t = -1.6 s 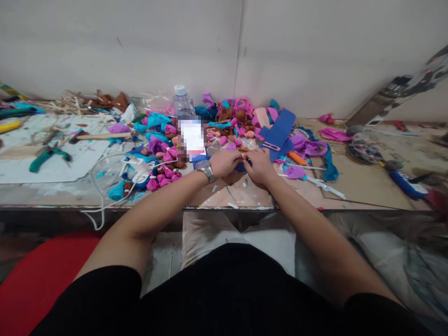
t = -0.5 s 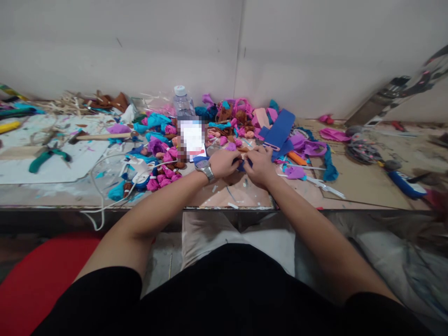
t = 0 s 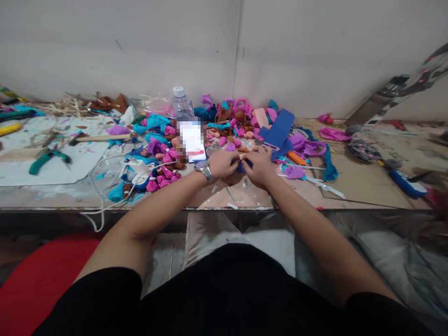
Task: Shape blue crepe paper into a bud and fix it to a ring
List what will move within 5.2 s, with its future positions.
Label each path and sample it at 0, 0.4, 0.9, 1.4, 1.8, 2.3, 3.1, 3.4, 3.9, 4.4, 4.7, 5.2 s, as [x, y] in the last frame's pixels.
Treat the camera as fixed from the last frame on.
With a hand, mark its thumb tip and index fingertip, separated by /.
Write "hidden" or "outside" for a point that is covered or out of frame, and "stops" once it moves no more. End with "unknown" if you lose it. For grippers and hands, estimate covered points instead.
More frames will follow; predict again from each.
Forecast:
dark blue crepe paper strip: [239, 168] [237, 171] [238, 167] [240, 162] [238, 167] [237, 170] [231, 173] [231, 173] [231, 173] [237, 170] [239, 168] [240, 167]
left hand: [238, 161]/[238, 162] [239, 162]/[239, 163] [235, 161]/[234, 162] [230, 153]/[229, 155] [235, 160]/[235, 159] [238, 163]/[237, 164] [236, 161]/[237, 165] [239, 158]/[236, 165] [239, 161]/[237, 165] [238, 162]/[238, 163] stops
right hand: [243, 162]/[242, 162] [242, 161]/[241, 163] [243, 161]/[243, 162] [250, 155]/[250, 157] [243, 161]/[243, 162] [241, 162]/[240, 162] [241, 163]/[238, 162] [241, 163]/[238, 162] [242, 162]/[240, 163] stops

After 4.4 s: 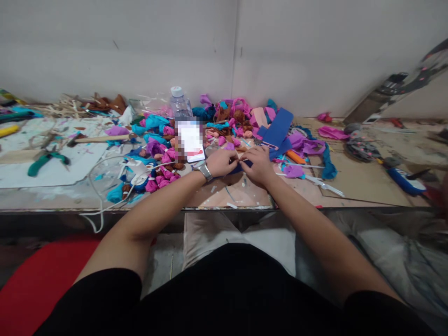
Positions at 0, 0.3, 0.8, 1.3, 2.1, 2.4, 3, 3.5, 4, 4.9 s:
dark blue crepe paper strip: [236, 170] [238, 168] [239, 167] [238, 166] [239, 166] [239, 166] [239, 167] [236, 169] [233, 170] [225, 175]

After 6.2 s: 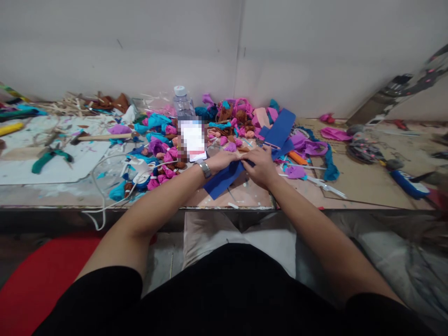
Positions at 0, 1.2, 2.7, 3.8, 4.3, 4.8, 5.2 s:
dark blue crepe paper strip: [226, 177] [228, 174] [240, 165] [239, 165] [237, 167] [231, 170] [228, 171]

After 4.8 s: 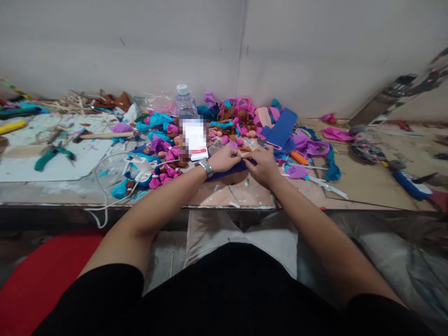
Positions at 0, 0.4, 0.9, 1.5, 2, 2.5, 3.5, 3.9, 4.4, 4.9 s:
dark blue crepe paper strip: [232, 170] [229, 171] [230, 171] [241, 165] [242, 165] [243, 165] [243, 164] [239, 168] [232, 172] [230, 170]

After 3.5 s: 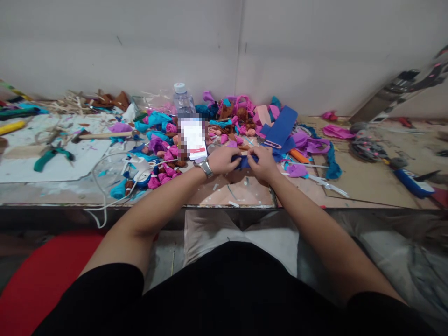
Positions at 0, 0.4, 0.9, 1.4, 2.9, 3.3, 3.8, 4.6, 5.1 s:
dark blue crepe paper strip: [243, 162] [238, 166] [232, 171] [229, 169] [236, 168] [240, 165] [241, 163] [242, 163] [243, 156]
left hand: [241, 160]/[239, 160] [241, 161]/[238, 166] [243, 163]/[241, 167] [239, 163]/[238, 165] [242, 159]/[239, 163] [243, 158]/[240, 160] [243, 158]/[242, 159] [242, 159]/[242, 160] [238, 151]/[237, 152]

